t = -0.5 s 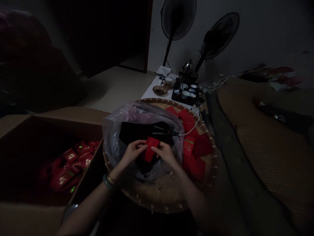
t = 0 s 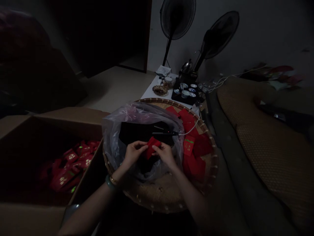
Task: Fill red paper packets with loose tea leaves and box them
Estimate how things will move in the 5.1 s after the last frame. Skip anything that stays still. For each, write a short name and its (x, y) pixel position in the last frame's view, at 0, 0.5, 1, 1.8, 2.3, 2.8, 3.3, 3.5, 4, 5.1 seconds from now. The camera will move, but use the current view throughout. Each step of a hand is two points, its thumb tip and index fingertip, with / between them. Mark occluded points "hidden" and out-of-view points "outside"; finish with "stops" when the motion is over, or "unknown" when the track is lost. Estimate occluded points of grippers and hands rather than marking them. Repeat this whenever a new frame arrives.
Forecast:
red paper tea packet: (152, 147) (148, 151) (144, 154) (152, 158) (150, 148) (153, 142) (159, 145) (158, 145) (158, 145) (156, 149)
left hand: (148, 147)/(147, 145) (149, 145)/(148, 144) (151, 149)/(151, 156) (159, 160)/(157, 155) (158, 150)/(157, 145) (160, 144)/(158, 142) (166, 144)/(163, 142) (165, 144)/(163, 142) (165, 145)/(163, 143) (162, 147)/(161, 144)
right hand: (153, 146)/(153, 145) (151, 147)/(153, 150) (150, 145)/(150, 146) (149, 143)/(153, 148) (162, 136)/(162, 126) (165, 136)/(163, 127) (163, 137)/(162, 132) (163, 136)/(161, 132) (162, 137)/(161, 132) (158, 139)/(158, 139)

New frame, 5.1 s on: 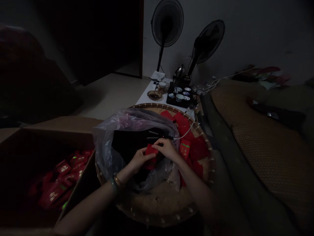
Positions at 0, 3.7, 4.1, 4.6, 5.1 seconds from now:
left hand: (156, 154)/(155, 150) (125, 132)/(129, 127) (132, 153)/(134, 143) (126, 137)/(129, 134) (142, 160)/(142, 159)
right hand: (152, 145)/(153, 146) (150, 157)/(146, 154) (150, 158)/(146, 156) (150, 158)/(146, 156) (150, 152)/(147, 151)

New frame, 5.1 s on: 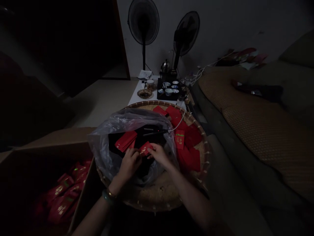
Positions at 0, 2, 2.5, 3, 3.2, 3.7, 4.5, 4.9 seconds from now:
red paper tea packet: (145, 149) (152, 155) (150, 154) (142, 157) (142, 159) (144, 152) (146, 154) (144, 158)
right hand: (147, 147)/(145, 147) (154, 152)/(153, 151) (152, 150)/(151, 151) (149, 152)/(146, 145) (147, 154)/(145, 151) (151, 151)/(150, 153) (151, 150)/(146, 152) (145, 153)/(141, 157)

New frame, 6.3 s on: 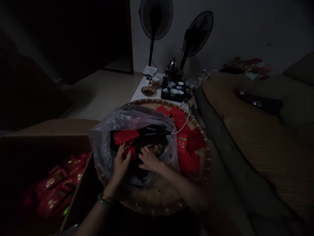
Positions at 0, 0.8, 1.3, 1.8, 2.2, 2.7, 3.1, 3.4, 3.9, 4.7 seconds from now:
red paper tea packet: (130, 154) (132, 157) (131, 160) (133, 163) (133, 163) (134, 164) (133, 162) (135, 162) (139, 159) (140, 158)
handful of dark tea leaves: hidden hidden (149, 147) (152, 149) (150, 150) (153, 150) (150, 153) (149, 155) stops
left hand: (130, 151)/(129, 146) (134, 156)/(135, 149) (129, 158)/(132, 155) (131, 159)/(133, 160) (131, 160)/(134, 159) (132, 162)/(134, 160) (131, 163)/(134, 156) (132, 162)/(137, 156) (140, 158)/(143, 153) (137, 158)/(142, 150)
right hand: (138, 166)/(137, 156) (140, 157)/(139, 151) (145, 147)/(145, 145) (155, 142)/(149, 142) (154, 141)/(148, 144) (153, 144)/(150, 143) (155, 143)/(148, 145) (154, 158)/(147, 148) (151, 159)/(144, 149) (153, 158)/(142, 154)

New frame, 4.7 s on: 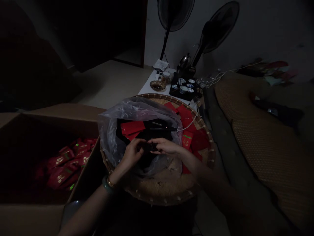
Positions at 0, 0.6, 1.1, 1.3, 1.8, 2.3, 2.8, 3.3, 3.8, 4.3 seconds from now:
red paper tea packet: (144, 149) (144, 149) (144, 149) (145, 149) (141, 147) (143, 148) (144, 150) (149, 146) (152, 147) (152, 151)
left hand: (141, 149)/(146, 142) (142, 148)/(145, 138) (144, 148)/(147, 136) (144, 148)/(146, 136) (139, 146)/(140, 134) (141, 147)/(141, 135) (144, 147)/(143, 134) (145, 153)/(145, 148) (149, 154)/(149, 149) (151, 161)/(152, 150)
right hand: (157, 150)/(147, 145) (152, 149)/(143, 144) (152, 148)/(144, 146) (152, 146)/(145, 142) (157, 147)/(150, 138) (149, 147)/(146, 147) (147, 153)/(145, 149) (163, 141)/(162, 144) (156, 150)/(157, 147) unknown

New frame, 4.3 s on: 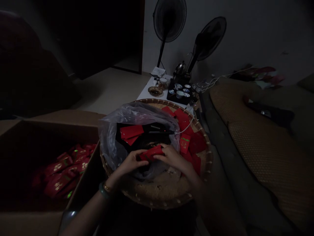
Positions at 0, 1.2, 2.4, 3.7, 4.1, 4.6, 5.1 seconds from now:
red paper tea packet: (151, 153) (148, 154) (146, 155) (144, 154) (145, 154) (147, 160) (145, 154)
left hand: (150, 163)/(151, 153) (149, 153)/(151, 152) (141, 158)/(151, 149) (147, 158)/(148, 148) (145, 161)/(150, 151) (148, 152)/(149, 160) (151, 155)/(150, 151)

